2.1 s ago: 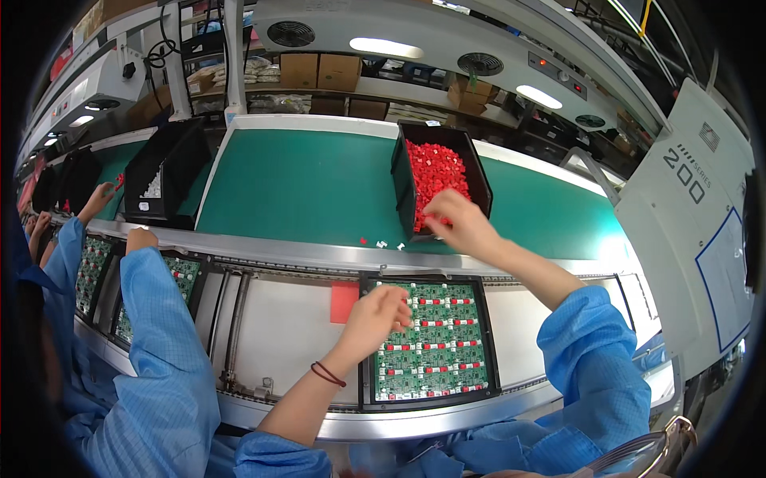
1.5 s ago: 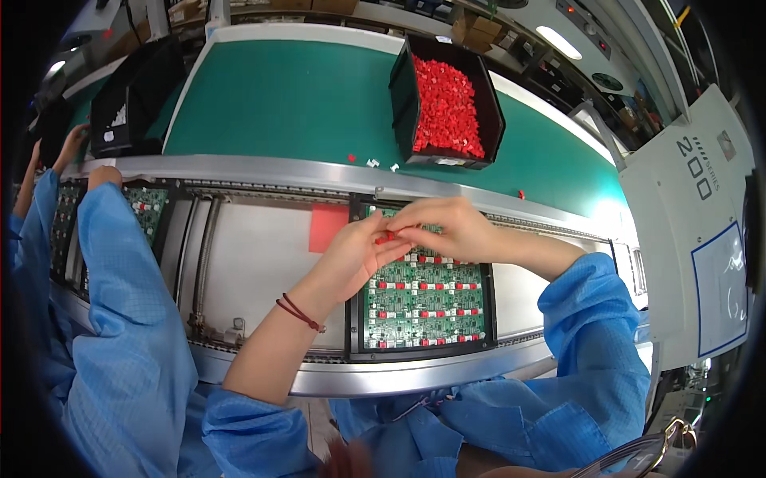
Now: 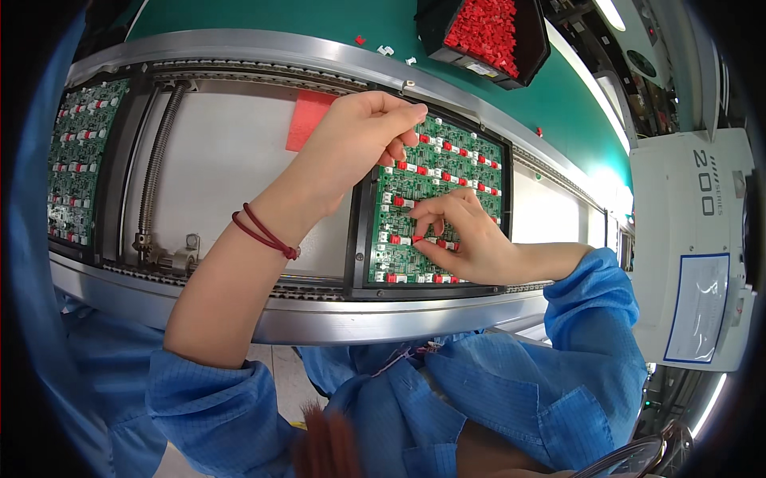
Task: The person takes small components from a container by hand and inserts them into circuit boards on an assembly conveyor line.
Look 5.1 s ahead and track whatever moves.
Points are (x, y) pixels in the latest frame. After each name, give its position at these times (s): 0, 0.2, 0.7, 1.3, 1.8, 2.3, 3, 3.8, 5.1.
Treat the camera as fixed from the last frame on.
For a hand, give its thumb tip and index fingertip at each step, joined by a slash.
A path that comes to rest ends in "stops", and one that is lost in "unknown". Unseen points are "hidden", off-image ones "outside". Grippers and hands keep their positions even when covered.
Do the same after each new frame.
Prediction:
small red connector: (416, 239) (418, 238) (428, 239) (458, 235) (458, 235) (458, 235) (458, 235) (458, 235) hidden
small red connector: hidden hidden hidden (453, 149) (472, 157) (462, 188) hidden (620, 317) hidden
left hand: (425, 108)/(417, 126) (426, 112)/(419, 126) (439, 119)/(429, 134) (456, 146)/(459, 150) (468, 154)/(469, 169) (455, 195)/(454, 185) unknown
right hand: (424, 246)/(415, 216) (425, 247)/(418, 220) (434, 247)/(431, 222) (483, 196)/(485, 167) (477, 172)/(468, 145) (475, 216)/(464, 195) unknown

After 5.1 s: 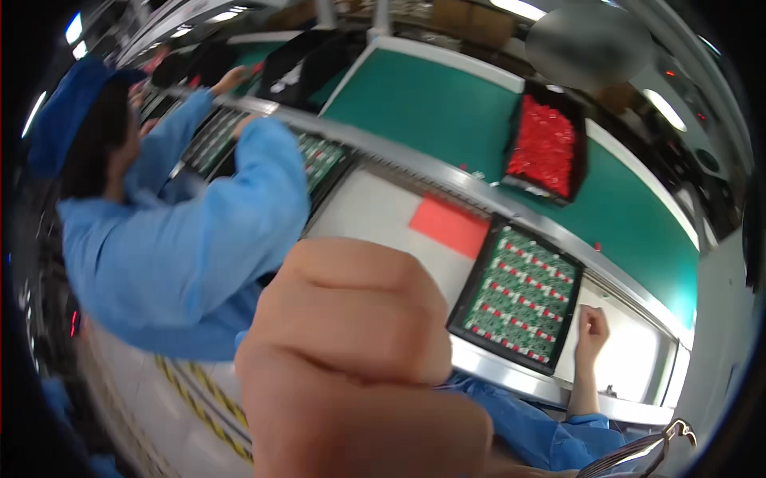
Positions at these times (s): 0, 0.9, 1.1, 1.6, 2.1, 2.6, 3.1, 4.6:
right hand: (580, 312)/(577, 309) (572, 317)/(570, 314) (562, 320)/(562, 319) (564, 332)/(565, 329) (563, 340)/(564, 337) (583, 330)/(581, 328) (583, 321)/(582, 316) (560, 319)/(559, 318)

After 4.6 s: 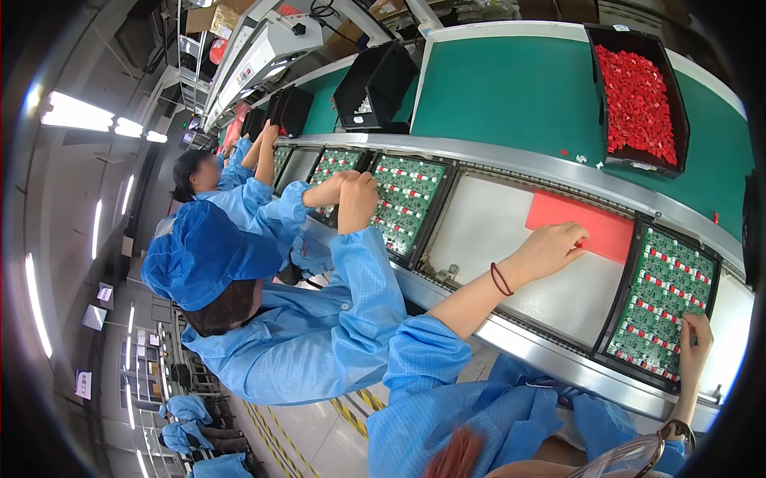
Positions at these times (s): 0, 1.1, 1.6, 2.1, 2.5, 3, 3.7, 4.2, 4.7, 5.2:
left hand: (583, 251)/(581, 242) (574, 251)/(570, 245) (578, 253)/(573, 249) (577, 253)/(571, 249) (576, 251)/(572, 250) (586, 264)/(583, 259) (587, 253)/(583, 243) stops

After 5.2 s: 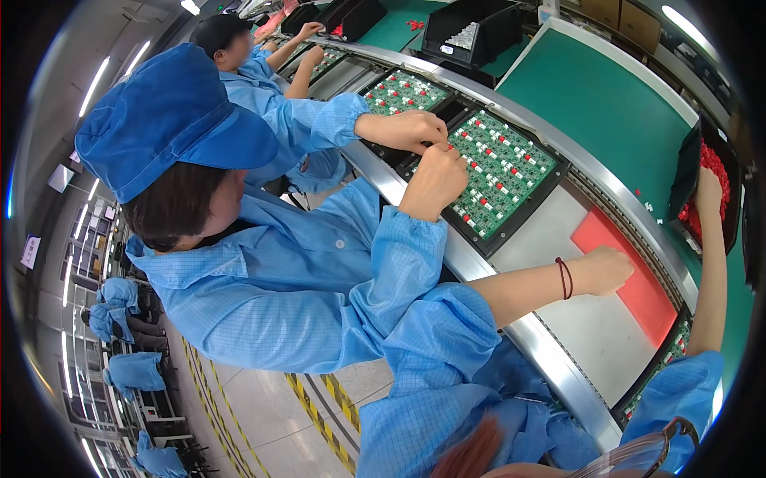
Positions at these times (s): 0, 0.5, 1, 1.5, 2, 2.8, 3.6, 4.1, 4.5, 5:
left hand: (618, 284)/(614, 277) (612, 286)/(612, 277) (613, 284)/(608, 279) (611, 281)/(605, 271) (593, 264)/(595, 261) (602, 281)/(597, 276) (602, 278)/(599, 272) (599, 278)/(596, 271) (592, 277)/(595, 268) (592, 275)/(594, 264)

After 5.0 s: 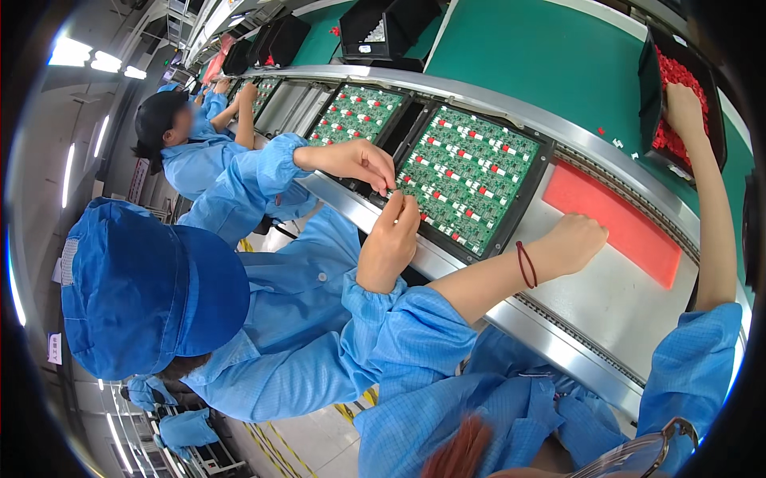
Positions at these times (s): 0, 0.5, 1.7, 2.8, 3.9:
left hand: (588, 254)/(588, 243) (586, 251)/(586, 240) (578, 246)/(577, 235) (574, 242)/(572, 230) (529, 273)/(521, 257)
right hand: (668, 98)/(672, 96) (663, 92)/(666, 91) (655, 89)/(658, 85) (648, 84)/(650, 81) (653, 94)/(654, 91)

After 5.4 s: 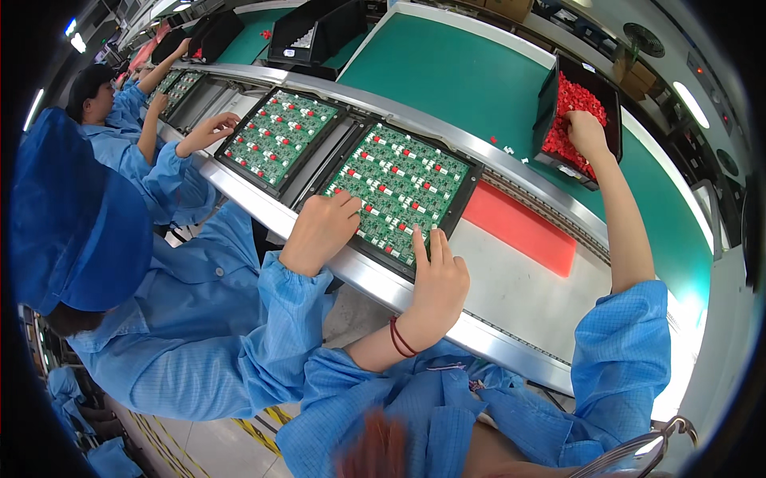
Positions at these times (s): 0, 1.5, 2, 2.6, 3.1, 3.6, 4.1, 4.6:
small red connector: hidden (438, 86) (458, 93) (472, 111) (467, 121) (470, 124) (467, 125) hidden
small red connector: hidden hidden hidden (533, 128) (517, 140) (520, 144) (512, 153) (506, 153)
black tray of green circuit boards: (395, 195) (438, 213) stops
left hand: (453, 276)/(446, 270) (432, 89)/(431, 88) (455, 92)/(456, 90) (471, 112)/(476, 110) (464, 119)/(467, 115) (466, 123)/(469, 119) (463, 124)/(469, 119) (459, 119)/(463, 115)
right hand: (574, 127)/(567, 119) (519, 90)/(520, 84) (527, 66)/(528, 61) (533, 134)/(531, 130) (515, 145)/(516, 143) (518, 148)/(519, 146) (513, 156)/(515, 156) (508, 157)/(510, 156)

